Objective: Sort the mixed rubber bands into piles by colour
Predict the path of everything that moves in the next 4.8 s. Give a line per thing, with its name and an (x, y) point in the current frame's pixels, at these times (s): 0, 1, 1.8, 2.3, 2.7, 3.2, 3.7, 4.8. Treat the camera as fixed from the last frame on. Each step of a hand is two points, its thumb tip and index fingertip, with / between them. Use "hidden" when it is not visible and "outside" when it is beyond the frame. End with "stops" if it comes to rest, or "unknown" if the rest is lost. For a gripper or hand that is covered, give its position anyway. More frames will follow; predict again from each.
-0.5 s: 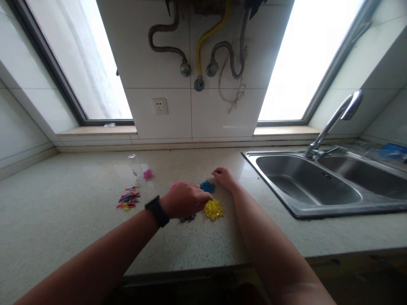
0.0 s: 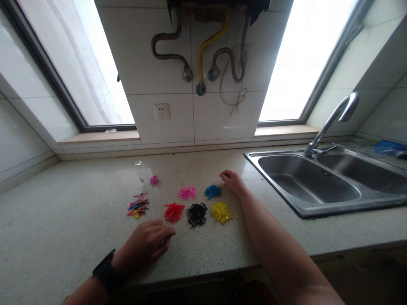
black rubber band: hidden hidden (146, 199) (145, 199) (170, 195) (204, 217) (210, 217) (198, 214)
left hand: (168, 238)/(173, 238) (170, 245)/(175, 243) (171, 244)/(173, 245) (170, 243)/(172, 244) (169, 245)/(176, 243) stops
right hand: (221, 174)/(220, 177) (156, 198)/(156, 197) (146, 200)/(152, 198) (147, 199)/(151, 199) (175, 196)/(176, 197) (208, 221)/(210, 226) (212, 216)/(214, 222) (199, 214)/(200, 217)

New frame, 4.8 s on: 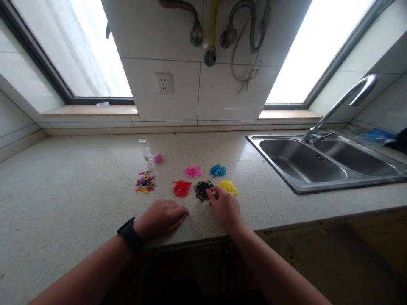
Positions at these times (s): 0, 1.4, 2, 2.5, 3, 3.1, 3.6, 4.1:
pink rubber band: hidden hidden hidden (143, 179) (154, 173) (160, 175) (181, 181) (189, 184)
left hand: (181, 217)/(186, 216) (146, 179)/(148, 176) (142, 182)/(141, 183) (144, 181)/(143, 181) (156, 175)/(156, 177) (161, 175)/(161, 178) (181, 182)/(179, 187) (189, 184)/(187, 187)
right hand: (208, 191)/(209, 193) (245, 178)/(244, 178) stops

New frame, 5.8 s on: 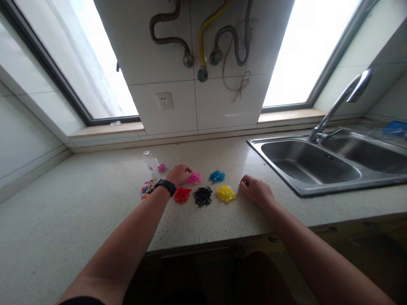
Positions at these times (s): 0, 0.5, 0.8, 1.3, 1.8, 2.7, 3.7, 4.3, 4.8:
red rubber band: hidden hidden hidden hidden hidden (156, 190) (222, 206) (217, 209) (188, 203)
left hand: (193, 173)/(192, 173) (174, 197)/(176, 197) (170, 211)/(173, 211) (173, 217)/(176, 217) stops
right hand: (244, 182)/(243, 183) (244, 182)/(243, 183) (244, 183)/(243, 184) (245, 178)/(243, 176) (166, 191)/(165, 189) (159, 190)/(162, 190) (222, 207)/(224, 210) (220, 213)/(222, 213) (193, 205)/(193, 204)

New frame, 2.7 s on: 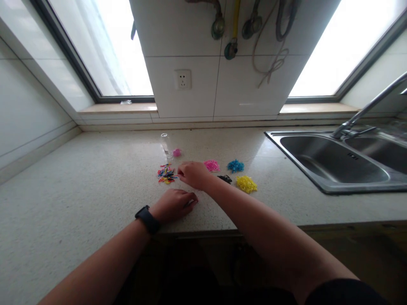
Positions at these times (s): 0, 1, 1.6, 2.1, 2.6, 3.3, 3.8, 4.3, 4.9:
red rubber band: (176, 175) (249, 197) (243, 200) (212, 190) (202, 191) (202, 191) (202, 191) (202, 191) hidden
left hand: (194, 204)/(196, 203) (195, 204)/(198, 204) (194, 205)/(198, 204) (195, 205)/(197, 203) (194, 205)/(197, 204) (194, 204)/(197, 204) (195, 202)/(199, 199) (193, 200)/(199, 194) (168, 178)/(170, 174)
right hand: (179, 175)/(181, 175) (249, 198)/(249, 200) (245, 204)/(245, 204) (217, 193)/(216, 192) (206, 191)/(208, 191) (288, 186)/(284, 185) (277, 191)/(276, 190) stops

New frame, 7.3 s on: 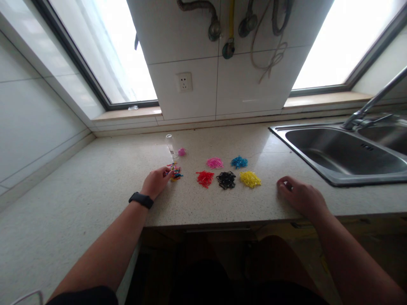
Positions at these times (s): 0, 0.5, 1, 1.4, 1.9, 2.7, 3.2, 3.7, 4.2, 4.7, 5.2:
black rubber band: hidden (172, 171) (175, 170) (190, 172) (207, 184) (229, 184) (231, 190) (232, 194) (230, 191) hidden hidden
left hand: (173, 172)/(172, 173) (172, 173)/(172, 172) (175, 171)/(175, 172) (187, 173)/(188, 176) (205, 185)/(204, 188) (226, 187)/(226, 186) (226, 190)/(224, 191) (230, 203)/(230, 202) (225, 202)/(228, 196) (205, 207)/(211, 201) (206, 208)/(211, 202)
right hand: (280, 185)/(280, 184) (280, 185)/(281, 185) (280, 185)/(280, 184) (280, 185)/(280, 185) (280, 184)/(280, 185) (280, 184)/(281, 184) (280, 185)/(281, 184) (280, 185)/(280, 184) (280, 184)/(280, 184) (280, 184)/(280, 184) (276, 180)/(273, 178)

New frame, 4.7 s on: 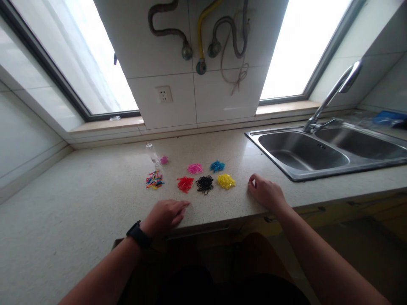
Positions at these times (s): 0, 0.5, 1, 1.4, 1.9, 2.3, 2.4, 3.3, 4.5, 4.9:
blue rubber band: hidden hidden hidden hidden (161, 181) (161, 181) (163, 182) (246, 173) (242, 179) (244, 179)
right hand: (250, 183)/(252, 183) (246, 179)/(245, 178) (170, 179)/(171, 178) (165, 182)/(167, 179) (163, 182)/(166, 179) (164, 180)/(167, 180) (166, 180)/(168, 179) (247, 177)/(247, 177) (246, 183)/(248, 181) (247, 181)/(249, 179)

